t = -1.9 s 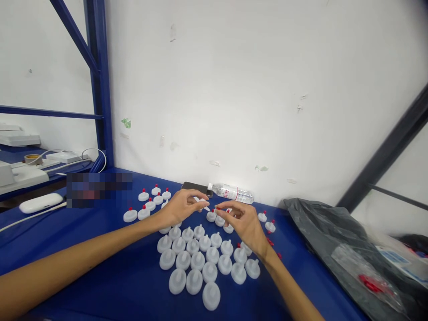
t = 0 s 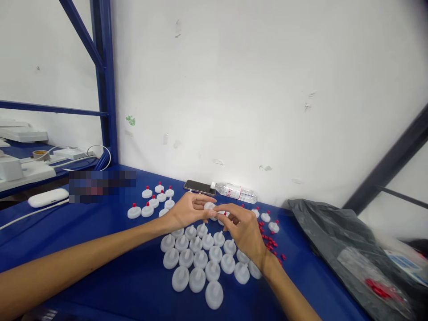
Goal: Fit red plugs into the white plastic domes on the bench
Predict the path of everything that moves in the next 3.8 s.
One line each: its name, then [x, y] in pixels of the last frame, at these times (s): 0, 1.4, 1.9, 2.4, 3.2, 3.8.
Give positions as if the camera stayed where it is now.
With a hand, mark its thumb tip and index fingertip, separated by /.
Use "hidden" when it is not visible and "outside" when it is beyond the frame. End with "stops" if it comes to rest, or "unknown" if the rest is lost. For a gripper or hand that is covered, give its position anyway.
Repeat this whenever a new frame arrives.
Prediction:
white plastic dome: [209, 208] [286, 214] [280, 230] stops
white plastic dome: hidden hidden [190, 204] [190, 206] [214, 212] [213, 208]
left hand: [220, 215]/[217, 204] [187, 196]/[195, 189] [191, 197]/[197, 195] [192, 209]/[194, 205] [213, 218]/[221, 207] [220, 212]/[218, 198]
right hand: [216, 214]/[213, 212] [289, 208]/[290, 211] [283, 221]/[284, 222] [275, 229]/[278, 228] [227, 209]/[228, 208] [221, 212]/[220, 212]

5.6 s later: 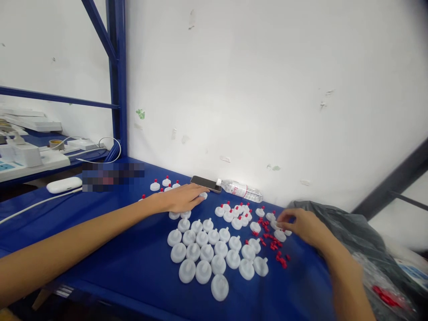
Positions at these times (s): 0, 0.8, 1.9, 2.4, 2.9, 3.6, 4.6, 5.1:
white plastic dome: [280, 235] [280, 235] [280, 235] [280, 235] [280, 235] [280, 235] [288, 238] [291, 239]
white plastic dome: [203, 195] hidden [221, 207] [222, 204] [220, 205] [222, 211] hidden hidden
right hand: [280, 224]/[279, 226] [279, 230]/[282, 233] [231, 211]/[230, 204] [230, 209]/[231, 207] [225, 215]/[219, 211] [230, 209]/[226, 208] unknown

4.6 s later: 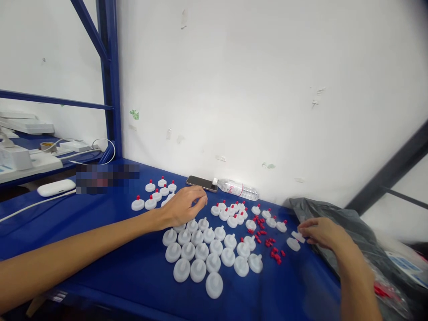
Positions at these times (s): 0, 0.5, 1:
left hand: [205, 197]/[207, 208] [205, 199]/[207, 208] [200, 185]/[205, 194]

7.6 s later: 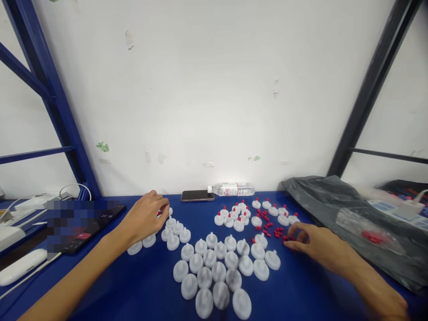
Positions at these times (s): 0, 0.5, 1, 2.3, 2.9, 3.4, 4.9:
white plastic dome: [171, 223] [173, 221] hidden [205, 247] [205, 249] [212, 244] hidden
white plastic dome: [178, 228] [178, 228] [178, 228] [178, 228] [178, 228] hidden [183, 216]
left hand: [170, 206]/[169, 213] [172, 215]/[172, 219] unknown
right hand: [289, 241]/[289, 240] [291, 247]/[289, 250] [296, 253]/[294, 256] [213, 252]/[210, 251] [215, 259]/[203, 264] [221, 253]/[216, 254] [293, 236]/[294, 242]

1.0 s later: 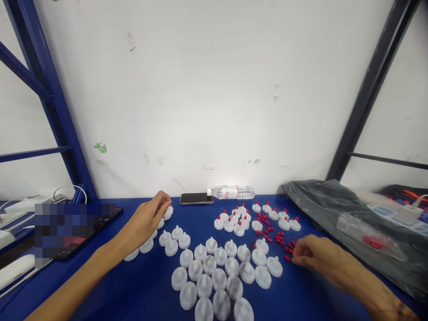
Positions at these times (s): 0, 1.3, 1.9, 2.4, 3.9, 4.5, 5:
white plastic dome: hidden [205, 253] [205, 255] [212, 249] hidden [302, 240] [302, 240]
red plug: hidden [213, 257] hidden hidden hidden [306, 234] [306, 234]
white plastic dome: [177, 234] [177, 234] [177, 234] hidden [182, 219] [206, 246] [203, 254]
red plug: hidden hidden hidden hidden hidden [230, 233] [210, 261]
right hand: [298, 258]/[296, 262] [215, 259]/[212, 258] [216, 266]/[204, 271] [223, 260]/[217, 261] [294, 240]/[295, 247] [233, 235]/[232, 234] [207, 264]/[202, 264]

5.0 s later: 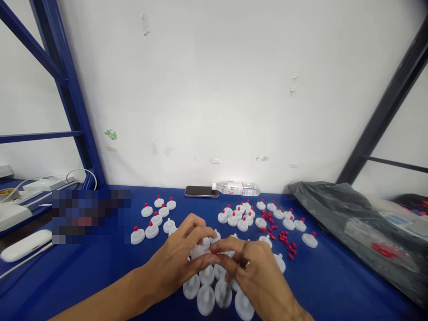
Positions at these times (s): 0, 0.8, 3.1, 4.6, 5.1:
white plastic dome: [206, 244] [209, 239] [310, 251] stops
red plug: [214, 251] [221, 241] [315, 244] stops
white plastic dome: [189, 231] [189, 231] [189, 231] [194, 225] [213, 244]
red plug: hidden hidden hidden [273, 219] [234, 236]
left hand: [214, 256]/[216, 240] [213, 248]/[219, 220] [187, 216]/[183, 222] [202, 228]/[203, 220] [214, 254]/[222, 233]
right hand: [212, 254]/[206, 253] [222, 241]/[217, 240] [305, 229]/[325, 252] [279, 219]/[272, 217] [227, 238]/[230, 236]

